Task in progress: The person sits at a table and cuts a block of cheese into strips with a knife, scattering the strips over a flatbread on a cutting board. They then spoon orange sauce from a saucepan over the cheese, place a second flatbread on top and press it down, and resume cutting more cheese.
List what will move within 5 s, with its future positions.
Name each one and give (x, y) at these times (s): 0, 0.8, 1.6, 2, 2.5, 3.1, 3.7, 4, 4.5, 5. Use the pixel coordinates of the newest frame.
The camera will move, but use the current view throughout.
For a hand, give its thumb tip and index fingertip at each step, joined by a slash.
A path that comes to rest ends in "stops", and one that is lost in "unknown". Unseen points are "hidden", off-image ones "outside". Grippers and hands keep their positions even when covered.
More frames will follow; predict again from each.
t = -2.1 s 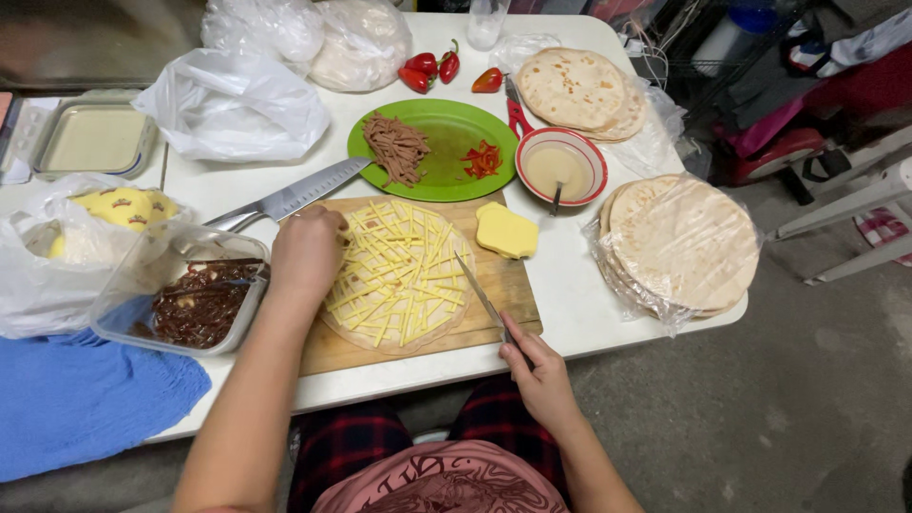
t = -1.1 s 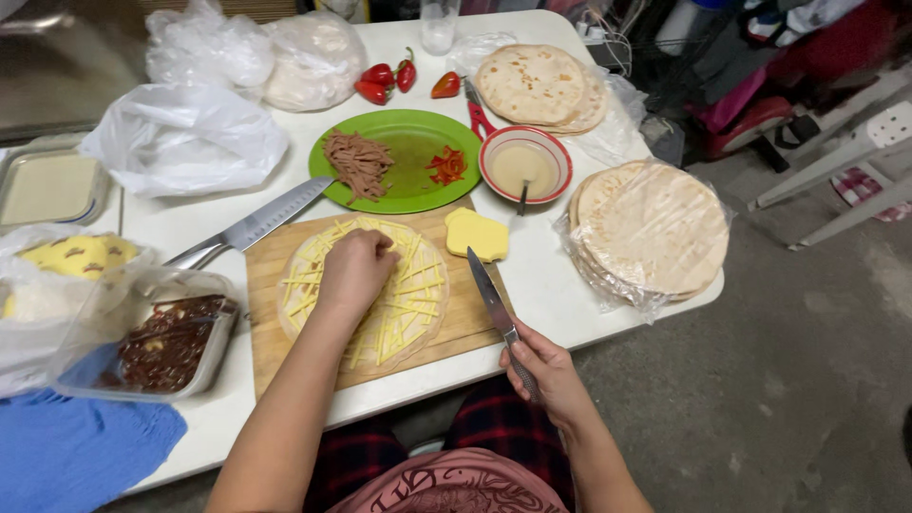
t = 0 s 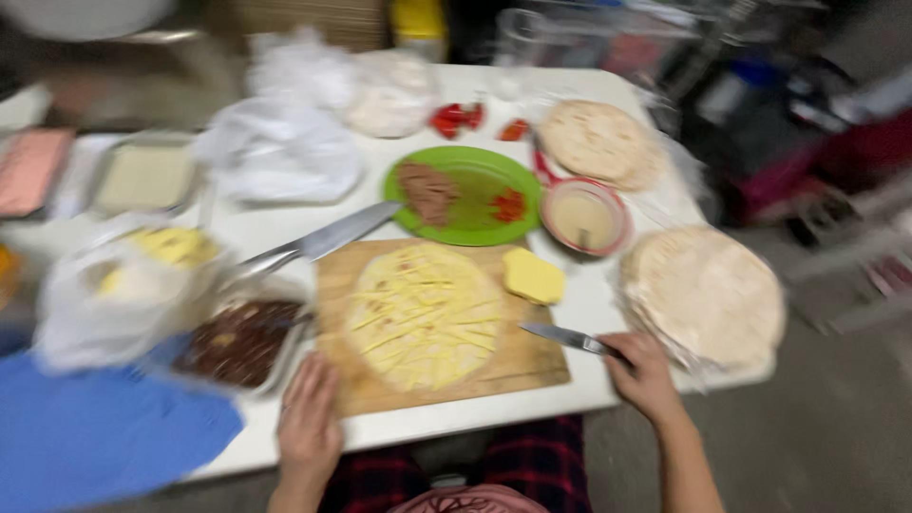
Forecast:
glass pot lid with metal knob: hidden outside outside (75, 420) (70, 431) stops
steel saucepan of orange sauce: (11, 274) (11, 274) (11, 274) (11, 274) outside outside (325, 321) (426, 316) (415, 314) (380, 298)
long metal serving spoon: hidden hidden outside outside outside (217, 334) (372, 350) (481, 307) (495, 307) (510, 248)
left hand: (323, 397)/(333, 367) outside (3, 434)/outside (70, 411)/(3, 380) outside outside (349, 501)/(359, 468) (432, 485)/(439, 456) (424, 473)/(431, 451) (392, 454)/(402, 431)
right hand: (605, 358)/(602, 340) (447, 296)/(450, 305) (484, 305)/(488, 309) (460, 306)/(470, 314) (483, 321)/(487, 325) (394, 367)/(395, 364) (384, 412)/(388, 369) (518, 333)/(509, 315) (543, 330)/(530, 319) (571, 253)/(554, 248)

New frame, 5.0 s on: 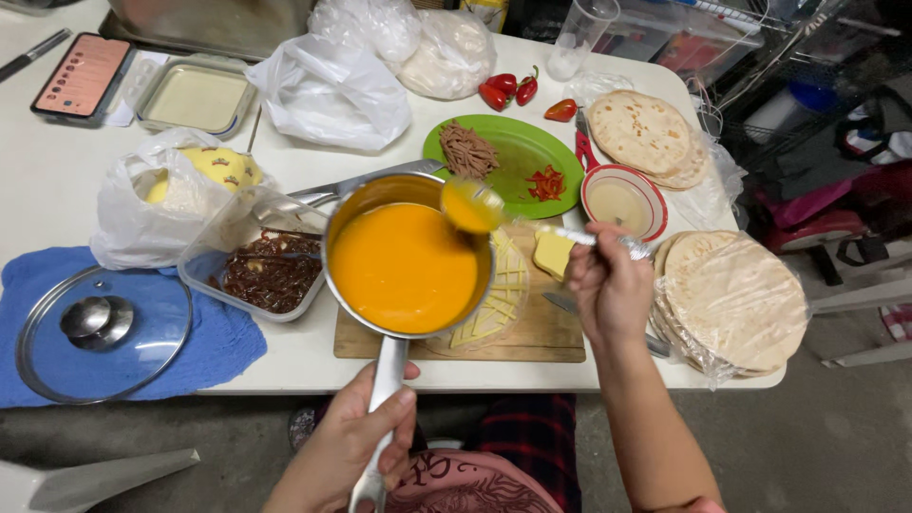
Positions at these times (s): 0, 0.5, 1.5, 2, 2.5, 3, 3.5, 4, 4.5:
steel saucepan of orange sauce: (408, 255) (291, 244) (311, 255) (327, 261) (327, 264) (342, 254) (399, 256) (378, 243) (282, 232)
long metal serving spoon: (542, 227) (531, 205) (556, 206) (584, 237) (568, 228) (573, 248) (521, 250) (536, 213) (500, 203)
left hand: (408, 398)/(418, 380) (326, 403)/(339, 373) (337, 408)/(352, 380) (345, 413)/(362, 384) (348, 415)/(362, 386) (362, 402)/(372, 376) (406, 388)/(413, 370) (389, 375)/(395, 358) (327, 373)/(336, 351)
right hand: (610, 234)/(594, 227) (570, 208)/(561, 203) (596, 220)/(587, 213) (622, 261)/(615, 252) (598, 255)/(593, 248) (600, 274)/(596, 266) (577, 265)/(568, 256) (598, 227)/(586, 219) (529, 216)/(524, 209)

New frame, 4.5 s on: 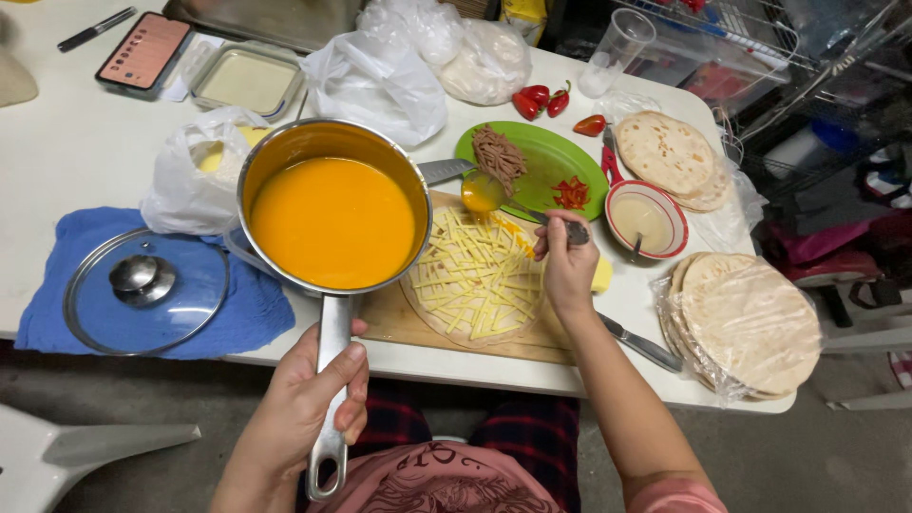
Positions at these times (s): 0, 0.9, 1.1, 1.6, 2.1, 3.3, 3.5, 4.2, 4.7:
steel saucepan of orange sauce: (335, 208) (334, 217) (342, 218) (366, 225) (422, 242) (361, 226) (365, 227) (384, 229) (398, 227)
long metal serving spoon: (523, 209) (498, 250) (515, 267) (566, 275) (500, 265) (498, 300) (509, 310) (585, 327) (605, 298)
left hand: (358, 349)/(365, 330) (357, 360)/(367, 339) (361, 362)/(370, 340) (381, 362)/(386, 343) (424, 368)/(427, 354) (380, 360)/(384, 340) (382, 361)/(387, 341) (394, 362)/(399, 344) (405, 358)/(407, 343)
right hand: (555, 222)/(550, 215) (526, 267)/(519, 257) (553, 293)/(545, 285) (610, 296)/(603, 290) (543, 278)/(533, 269) (534, 317)/(525, 308) (548, 331)/(539, 323) (619, 361)/(614, 351) (648, 331)/(642, 321)

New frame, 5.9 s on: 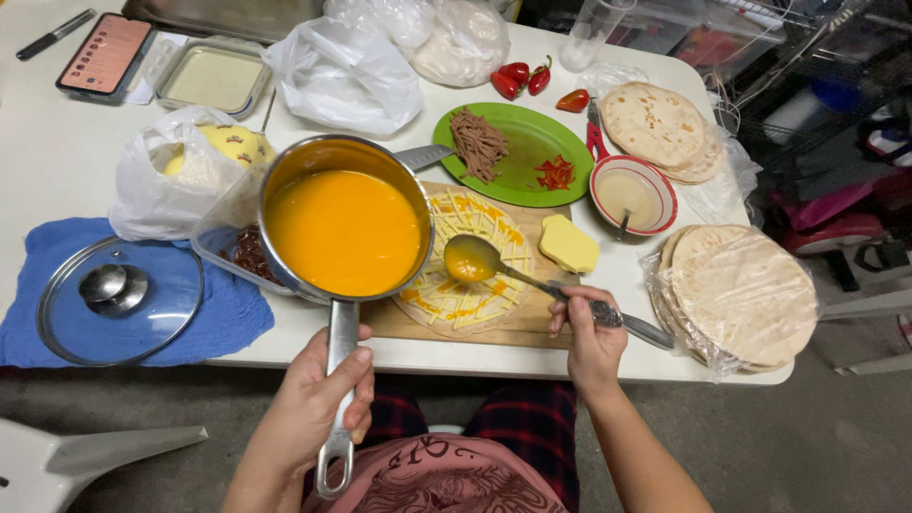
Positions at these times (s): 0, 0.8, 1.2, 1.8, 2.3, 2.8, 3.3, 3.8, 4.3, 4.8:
steel saucepan of orange sauce: (345, 218) (328, 215) (328, 211) (358, 224) (403, 238) (356, 215) (347, 215) (359, 218) (389, 225) (376, 220)
long metal serving spoon: (530, 282) (518, 229) (480, 267) (560, 222) (500, 248) (523, 221) (514, 213) (535, 227) (518, 236) (537, 212)
left hand: (364, 353)/(371, 335) (350, 358)/(360, 338) (352, 355)/(361, 334) (377, 364)/(382, 345) (412, 358)/(414, 345) (376, 346)/(380, 332) (368, 351)/(374, 335) (379, 351)/(383, 335) (405, 353)/(406, 339) (391, 348)/(393, 334)
right hand: (578, 302)/(570, 293) (555, 262)/(549, 250) (512, 288)/(505, 280) (612, 246)/(605, 237) (544, 269)/(536, 259) (564, 240)/(559, 231) (542, 237)/(538, 226) (563, 256)/(559, 247) (574, 255)/(565, 247) (593, 234)/(584, 223)

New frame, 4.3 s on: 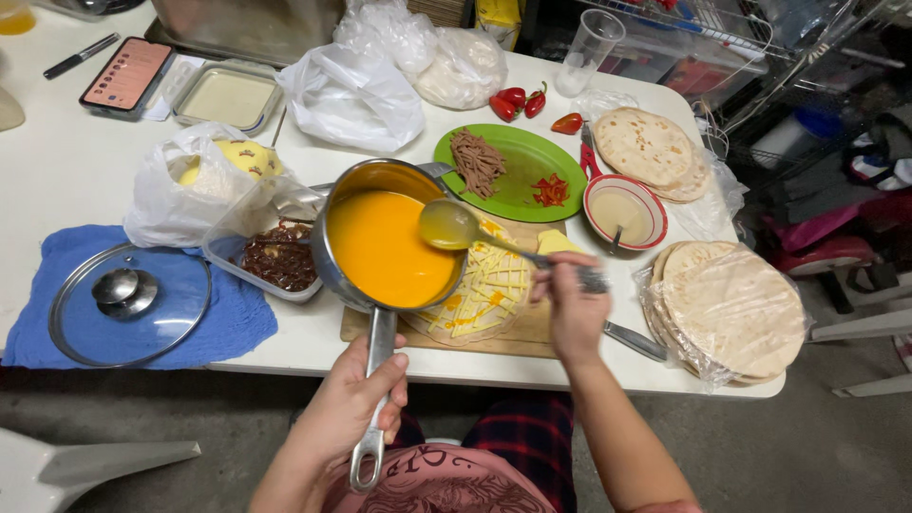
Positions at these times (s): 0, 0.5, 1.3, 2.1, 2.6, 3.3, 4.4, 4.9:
steel saucepan of orange sauce: (390, 237) (379, 231) (333, 222) (375, 234) (407, 246) (387, 237) (376, 237) (400, 246)
long metal serving spoon: (513, 249) (531, 226) (484, 230) (548, 249) (515, 259) (580, 267) (541, 250) (516, 256)
left hand: (403, 359)/(405, 346) (390, 354)/(392, 341) (356, 352)/(363, 337) (391, 360)/(392, 346) (415, 362)/(418, 351) (397, 360)/(400, 346) (390, 361)/(393, 347) (409, 367)/(411, 355)
right hand: (566, 268)/(558, 260) (584, 247)/(575, 238) (513, 256)/(508, 247) (600, 275)/(594, 265) (565, 272)/(557, 264) (610, 292)/(606, 282) (567, 279)/(563, 270) (568, 277)/(562, 267)

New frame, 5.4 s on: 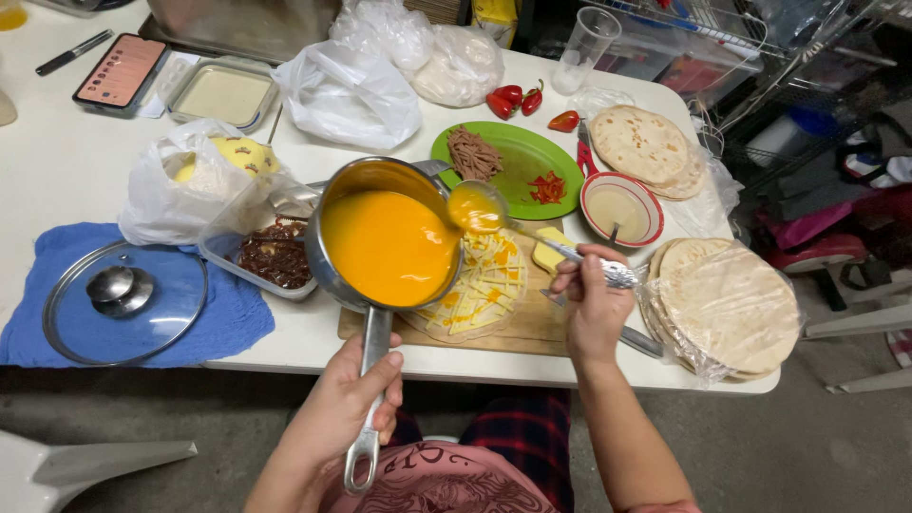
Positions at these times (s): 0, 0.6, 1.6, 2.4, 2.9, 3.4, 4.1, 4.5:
steel saucepan of orange sauce: (385, 235) (352, 225) (342, 222) (366, 234) (415, 252) (378, 237) stops
long metal serving spoon: (540, 239) (523, 243) (524, 274) (565, 289) (503, 284) (541, 305) (564, 279) (568, 286)
left hand: (398, 357)/(399, 347) (372, 352)/(377, 338) (364, 351)/(370, 336) (384, 362)/(385, 347) (419, 367)/(421, 358) (393, 358)/(395, 345) stops
right hand: (591, 260)/(583, 251) (559, 264)/(553, 255) (558, 310)/(553, 297) (598, 312)/(594, 302) (543, 299)/(537, 290) (584, 330)/(578, 319) (592, 316)/(589, 305) (601, 320)/(597, 310)

